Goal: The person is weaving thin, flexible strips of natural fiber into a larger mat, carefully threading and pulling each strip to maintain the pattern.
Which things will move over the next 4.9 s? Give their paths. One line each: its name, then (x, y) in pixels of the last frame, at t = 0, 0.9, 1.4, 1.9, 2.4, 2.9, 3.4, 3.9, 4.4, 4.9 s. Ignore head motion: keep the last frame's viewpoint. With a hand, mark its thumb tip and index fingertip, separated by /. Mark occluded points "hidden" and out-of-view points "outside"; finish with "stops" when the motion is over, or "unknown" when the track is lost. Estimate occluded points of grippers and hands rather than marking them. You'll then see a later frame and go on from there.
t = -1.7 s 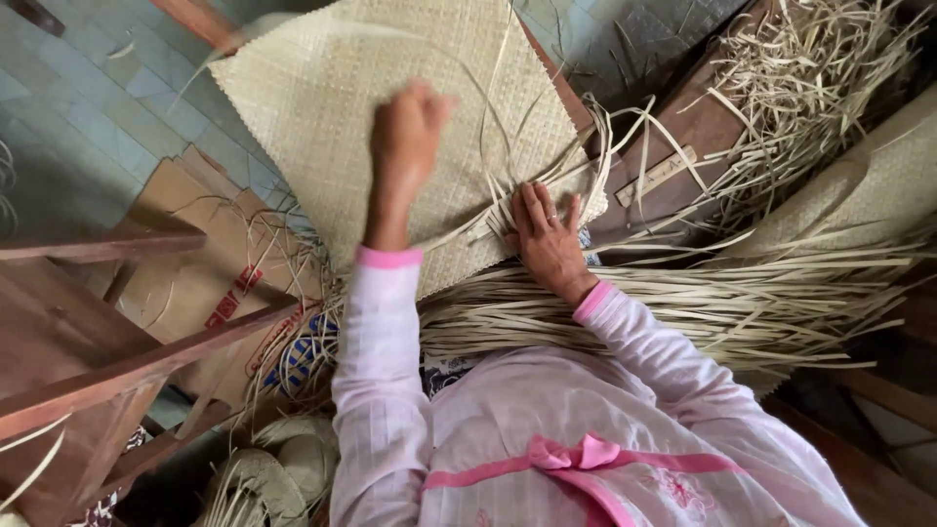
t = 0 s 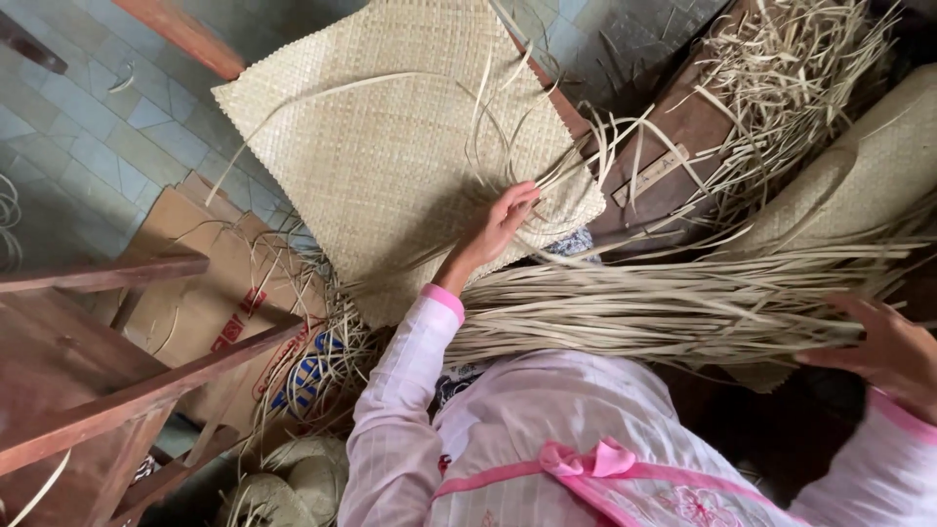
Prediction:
left hand: (524, 206)/(537, 185) (533, 203)/(528, 207) (523, 200)/(516, 211) (512, 222)/(529, 207) (508, 202)/(520, 194) (523, 177)/(518, 187) (520, 182)/(518, 181) (512, 181)/(520, 176) (516, 176)/(521, 169) (519, 177)/(523, 174)
right hand: (801, 350)/(824, 299) (545, 231)/(565, 212) (690, 202)/(715, 175) (897, 256)/(919, 228) (553, 184)/(549, 172) (556, 181)/(559, 179) (544, 187)/(549, 183) (517, 187)/(523, 190) stops

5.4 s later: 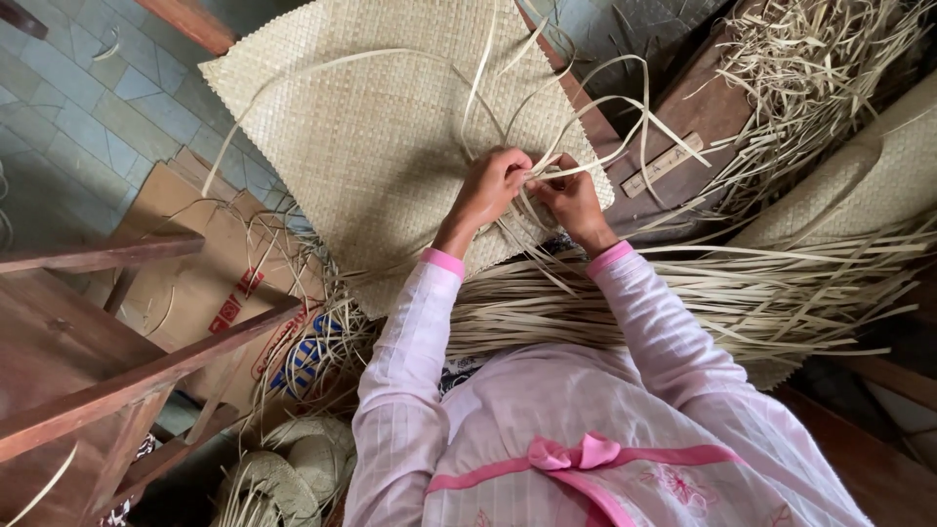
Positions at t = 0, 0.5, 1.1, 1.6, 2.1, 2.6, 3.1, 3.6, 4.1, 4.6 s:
left hand: (523, 172)/(527, 170) (522, 171)/(528, 170) (519, 175)/(525, 176) (519, 174)/(530, 173) (515, 176)/(514, 179) (511, 183)/(511, 180) (510, 184)/(509, 183) (511, 179)/(513, 181) (509, 183)/(511, 180) (505, 184)/(508, 181)
right hand: (524, 188)/(534, 177) (521, 185)/(532, 175) (522, 178)/(535, 175) (526, 180)/(533, 184) (515, 205)/(529, 178) (528, 180)/(529, 179) (524, 174)/(530, 177) (530, 182)/(533, 175) (529, 183)/(533, 170) (543, 180)/(531, 175)

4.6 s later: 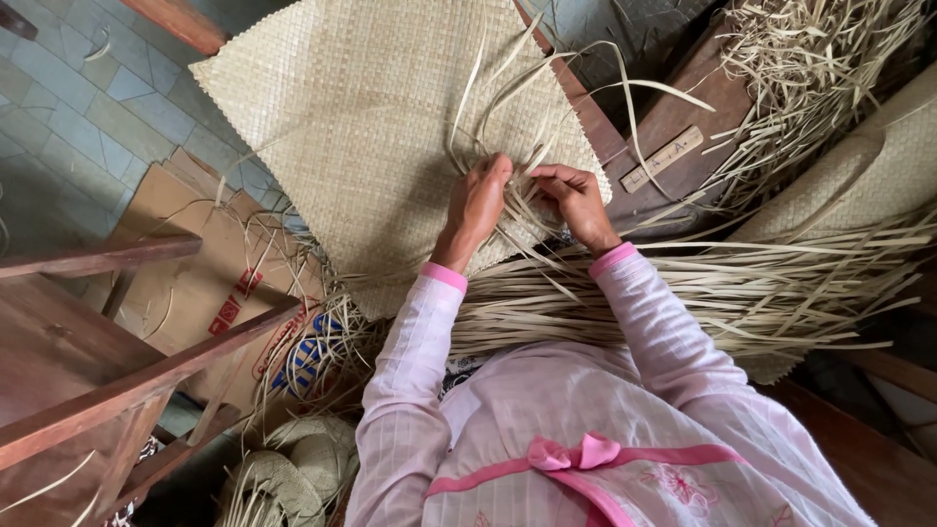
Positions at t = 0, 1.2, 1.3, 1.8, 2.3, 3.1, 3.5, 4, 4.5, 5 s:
left hand: (502, 185)/(506, 181) (503, 183)/(506, 180) (504, 182)/(505, 180) (504, 179)/(508, 179) (506, 177)/(507, 179) (510, 157)/(507, 177) (507, 157)/(508, 177) (510, 168)/(504, 178) stops
right hand: (541, 180)/(529, 175) (524, 188)/(521, 177) (533, 190)/(525, 177) (535, 192)/(524, 177) (517, 196)/(523, 175) (520, 177)/(522, 175) (515, 178)/(524, 178) (514, 178)/(525, 179) (517, 191)/(527, 179) (511, 187)/(523, 177)

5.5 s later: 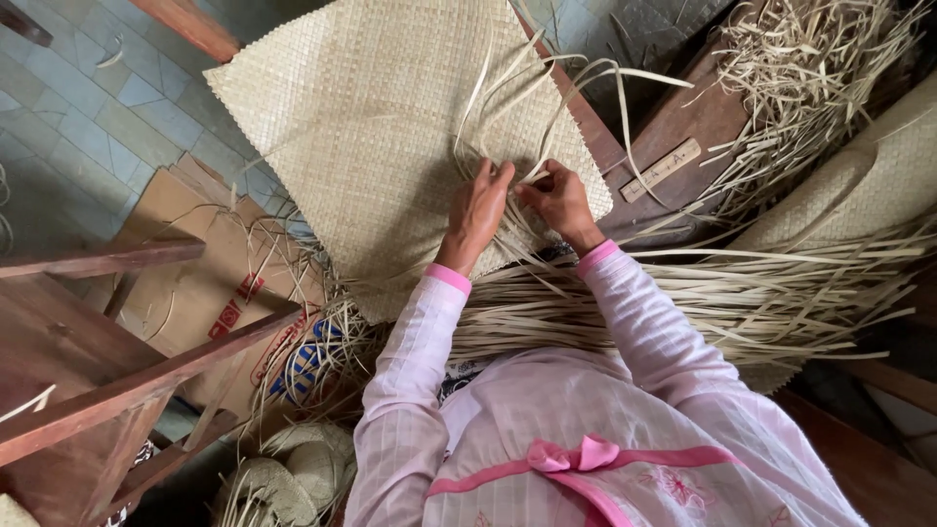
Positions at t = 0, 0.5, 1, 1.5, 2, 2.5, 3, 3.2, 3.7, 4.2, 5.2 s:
partly woven bunch of fiber strips: (514, 203) (514, 202) (502, 206) (492, 215) (511, 203) (504, 201) (499, 208) (496, 206) stops
left hand: (511, 179)/(496, 166) (503, 206)/(507, 206) (523, 232)/(526, 219) (658, 397)/(652, 404) (509, 191)/(504, 188) (502, 172)/(500, 175) (506, 192)/(499, 186) (505, 190)/(494, 193) (505, 186)/(492, 188) (496, 191)/(487, 192) (479, 197)/(478, 198)
right hand: (513, 196)/(525, 186) (512, 195)/(524, 183) (513, 200)/(519, 182) (510, 194)/(512, 163) (510, 209)/(515, 169) (503, 203)/(510, 171) (504, 205)/(512, 167) (496, 211)/(517, 156) (499, 217)/(503, 177) (495, 217)/(506, 193) (493, 216)/(505, 193)

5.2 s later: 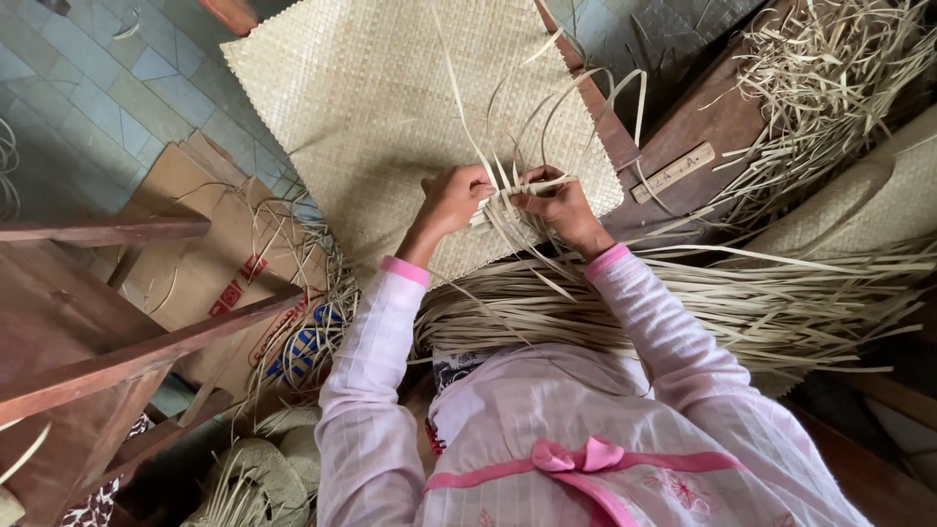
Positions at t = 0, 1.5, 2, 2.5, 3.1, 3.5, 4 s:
left hand: (490, 189)/(489, 190) (503, 200)/(504, 193) (501, 196)/(503, 195) (516, 214)/(509, 194) (501, 206)/(503, 198) (486, 232)/(501, 183) (503, 228)/(500, 190)
right hand: (504, 208)/(517, 186) (505, 201)/(517, 171) (513, 216)/(526, 171) (513, 209)/(525, 155) (497, 218)/(530, 129) (511, 202)/(535, 139) (510, 205)/(533, 140)

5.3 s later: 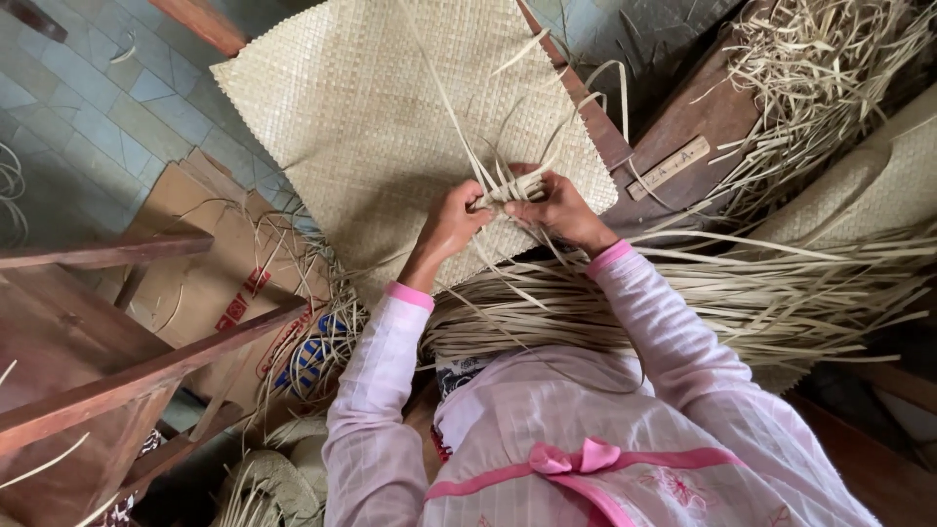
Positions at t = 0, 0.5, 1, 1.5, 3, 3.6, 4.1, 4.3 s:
partly woven bunch of fiber strips: (504, 193) (503, 201) (499, 203) (500, 207) (504, 209) (504, 211) (505, 209) (498, 214)
left hand: (497, 220)/(491, 200) (497, 209)/(495, 203) (487, 199)/(488, 194) (483, 201)/(489, 195) (505, 194)/(504, 193) (508, 192)/(505, 182) (505, 191)/(504, 185) (516, 190)/(509, 183)
right hand: (500, 211)/(505, 167) (500, 194)/(504, 175) (489, 213)/(499, 179) (496, 211)/(509, 178) (503, 215)/(508, 206) (513, 204)/(527, 202) (512, 203)/(521, 202) (508, 205)/(518, 205)

